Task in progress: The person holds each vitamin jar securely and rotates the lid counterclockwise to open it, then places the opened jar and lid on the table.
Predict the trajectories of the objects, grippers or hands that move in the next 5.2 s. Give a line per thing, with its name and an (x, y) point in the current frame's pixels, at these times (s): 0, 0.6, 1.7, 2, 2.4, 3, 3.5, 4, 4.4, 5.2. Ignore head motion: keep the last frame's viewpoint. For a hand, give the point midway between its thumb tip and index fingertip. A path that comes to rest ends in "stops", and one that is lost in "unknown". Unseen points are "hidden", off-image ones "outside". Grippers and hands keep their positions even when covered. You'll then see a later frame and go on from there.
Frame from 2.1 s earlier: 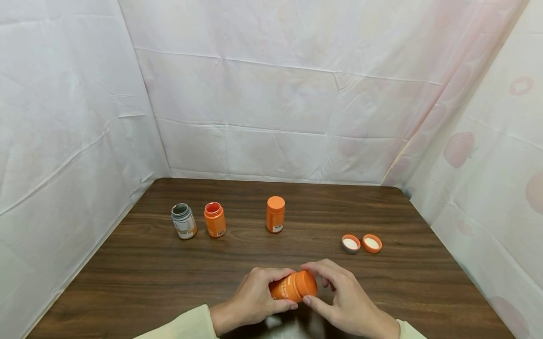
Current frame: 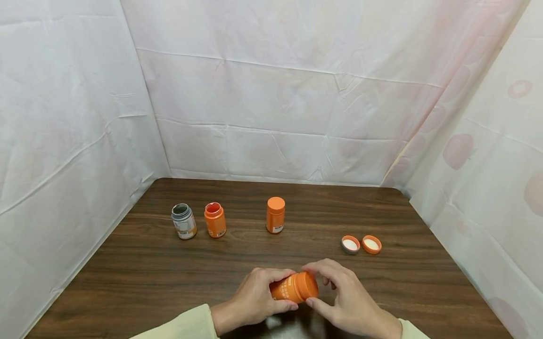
orange jar lid: (308, 284) (308, 287) (309, 282) (308, 282) (310, 282) (312, 281) (314, 280) (318, 281) (321, 281) (324, 280)
right hand: (303, 288) (307, 293) (302, 288) (302, 288) (304, 286) (307, 287) (310, 286) (315, 287) (318, 287) (319, 286)

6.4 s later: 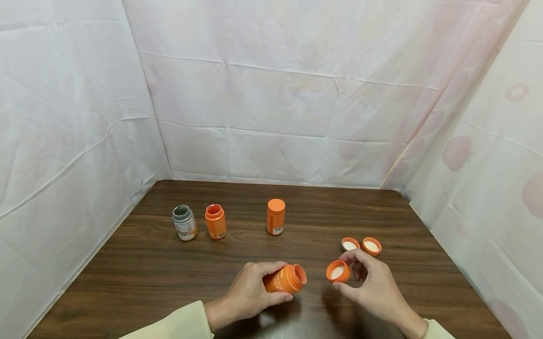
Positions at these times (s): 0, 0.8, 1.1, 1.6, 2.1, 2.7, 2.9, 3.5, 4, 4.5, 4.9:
orange vitamin jar: (286, 280) (283, 278) (281, 276) (279, 274) (277, 273) (275, 272) (274, 272) (271, 269) (267, 266) (259, 263) (251, 259)
orange jar lid: (338, 272) (352, 264) (358, 261) (367, 258) (373, 258) (379, 259) (380, 260) (380, 264) (381, 267) stops
left hand: (291, 285) (287, 281) (286, 281) (284, 278) (283, 277) (281, 276) (280, 276) (276, 274) (271, 271) (262, 268) (254, 263)
right hand: (337, 278) (352, 269) (360, 265) (368, 261) (375, 261) (381, 263) (381, 264) (382, 267) (384, 273) (385, 268) (379, 261)

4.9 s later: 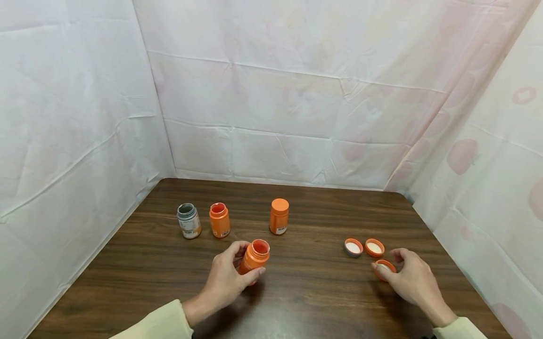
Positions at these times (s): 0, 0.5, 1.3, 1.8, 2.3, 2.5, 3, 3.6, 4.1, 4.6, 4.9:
orange vitamin jar: (255, 258) (246, 253) (229, 244) (216, 239) (203, 237) (198, 237) (189, 238) (185, 240) stops
left hand: (257, 262) (245, 254) (227, 246) (213, 241) (197, 236) (191, 236) (182, 238) (178, 239) (187, 224) (217, 224) (234, 226)
right hand: (382, 262) (370, 257) (349, 264) (341, 270) (339, 272) (338, 271) (338, 271) (338, 271) (339, 270) (337, 268) (332, 269)

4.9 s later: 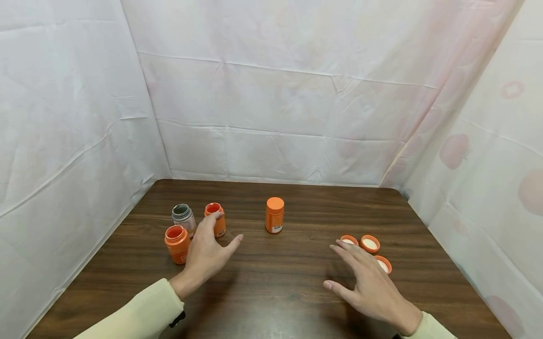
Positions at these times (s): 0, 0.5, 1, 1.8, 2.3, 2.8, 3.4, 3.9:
left hand: (229, 226) (249, 228) (260, 224) (266, 216) (270, 213) (274, 212) (270, 211) (268, 219)
right hand: (327, 266) (320, 268) (317, 270) (311, 272) stops

